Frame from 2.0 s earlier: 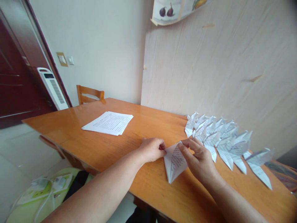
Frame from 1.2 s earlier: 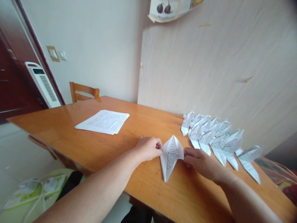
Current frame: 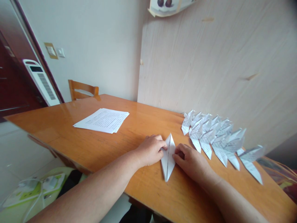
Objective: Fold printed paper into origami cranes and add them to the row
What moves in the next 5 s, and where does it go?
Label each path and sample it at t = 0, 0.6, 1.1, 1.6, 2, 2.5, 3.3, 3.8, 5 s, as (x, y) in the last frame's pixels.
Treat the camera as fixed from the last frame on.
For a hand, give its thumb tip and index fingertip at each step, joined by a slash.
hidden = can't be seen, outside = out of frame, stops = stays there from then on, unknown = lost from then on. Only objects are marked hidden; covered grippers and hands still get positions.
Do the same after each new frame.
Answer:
left hand: (161, 151)/(167, 151) (171, 163)/(167, 152) (166, 160)/(171, 152) (161, 161)/(174, 158) (158, 160)/(173, 160) (167, 163)/(171, 162) (166, 163)/(171, 165) (167, 163)/(175, 164) (168, 163)/(178, 162)
right hand: (176, 156)/(178, 157) (176, 155)/(176, 155) (176, 155)/(173, 157) (181, 148)/(174, 141) (179, 152)/(173, 150) (183, 152)/(177, 150) (182, 160)/(181, 146) (179, 164)/(181, 150) (175, 166)/(177, 151)

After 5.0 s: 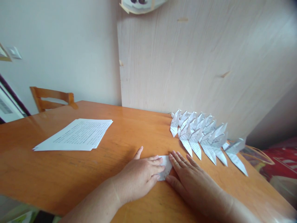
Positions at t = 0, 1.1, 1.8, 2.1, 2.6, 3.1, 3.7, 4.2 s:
partly folded printed paper crane: (164, 167) (161, 170) (158, 171) (157, 170) (154, 170) (153, 172) (155, 172) (161, 169)
left hand: (159, 177)/(170, 172) (159, 178)/(169, 173) (153, 179)/(162, 177) (154, 182)/(164, 176) (134, 169)/(143, 165) (138, 193)/(148, 178) (152, 184)/(154, 168) (175, 201)/(163, 164)
right hand: (168, 177)/(168, 157) (156, 188)/(161, 157) (154, 191)/(158, 158) (154, 202)/(157, 161) (154, 203)/(156, 162) (154, 202)/(155, 161) (154, 201)/(155, 162) (164, 194)/(155, 163)

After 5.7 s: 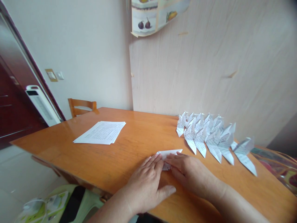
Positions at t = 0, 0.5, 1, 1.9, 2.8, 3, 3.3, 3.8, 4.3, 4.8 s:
partly folded printed paper crane: (165, 160) (165, 159) (163, 161) (163, 160) (163, 164) (161, 163) (160, 168) (160, 169) (155, 176) (155, 174)
left hand: (176, 190)/(164, 159) (176, 191)/(166, 160) (172, 190)/(164, 158) (163, 172)/(164, 157) (157, 155)/(157, 150) (158, 159)/(159, 151) (159, 161)/(160, 156) (156, 169)/(158, 159) (150, 185)/(147, 173) (151, 186)/(152, 167)
right hand: (173, 168)/(163, 166) (171, 174)/(167, 176) (170, 173)/(167, 176) (177, 157)/(169, 156) (181, 145)/(178, 141) (177, 149)/(173, 149) (169, 163)/(163, 165) (168, 166)/(164, 166) (167, 172)/(164, 173) (164, 170)/(156, 159)

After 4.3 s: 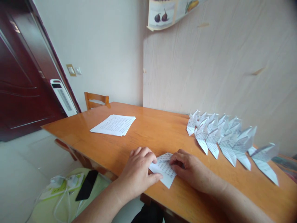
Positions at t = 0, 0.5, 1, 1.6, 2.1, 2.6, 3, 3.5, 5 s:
partly folded printed paper crane: (164, 169) (164, 167) (163, 163) (165, 165) (174, 167) (173, 166) (175, 163) (175, 165) (177, 165)
left hand: (159, 177)/(156, 165) (160, 178)/(161, 161) (162, 168)/(166, 153) (161, 172)/(164, 158) (168, 186)/(172, 177) (170, 153)/(176, 154) (167, 155)/(173, 157) (167, 156)/(174, 157) (172, 161)/(177, 160)
right hand: (176, 167)/(173, 168) (173, 165)/(165, 154) (169, 165)/(165, 159) (173, 163)/(170, 162) (180, 160)/(181, 162) (178, 158)/(182, 157) (187, 152)/(180, 148) (184, 150)/(177, 149) (187, 144)/(183, 143)

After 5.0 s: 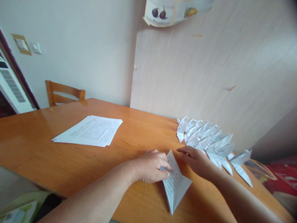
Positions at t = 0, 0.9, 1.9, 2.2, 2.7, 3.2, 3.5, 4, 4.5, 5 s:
partly folded printed paper crane: (174, 181) (172, 180) (174, 175) (173, 174) (173, 175) (174, 175) (174, 175) (174, 177) stops
left hand: (170, 176)/(174, 174) (158, 168)/(170, 169) (162, 171)/(168, 167) (167, 167)/(167, 167) (168, 164)/(170, 164) (167, 171)/(169, 166) (162, 158)/(169, 161) (165, 167)/(170, 164) (167, 170)/(172, 166) (166, 170)/(172, 161)
right hand: (181, 153)/(176, 151) (187, 194)/(181, 199) (186, 165)/(187, 172) (181, 173)/(184, 174) (177, 170)/(180, 174) (177, 164)/(179, 172) stops

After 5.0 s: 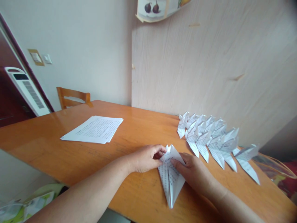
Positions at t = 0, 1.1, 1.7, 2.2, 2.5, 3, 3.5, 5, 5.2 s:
right hand: (173, 160)/(176, 168) (172, 147)/(172, 152) (175, 167)/(176, 160) (183, 172)/(184, 166) (179, 163)/(179, 165) (183, 169)/(182, 168) (181, 168)/(183, 172) (176, 160)/(181, 165) (174, 149)/(181, 156)

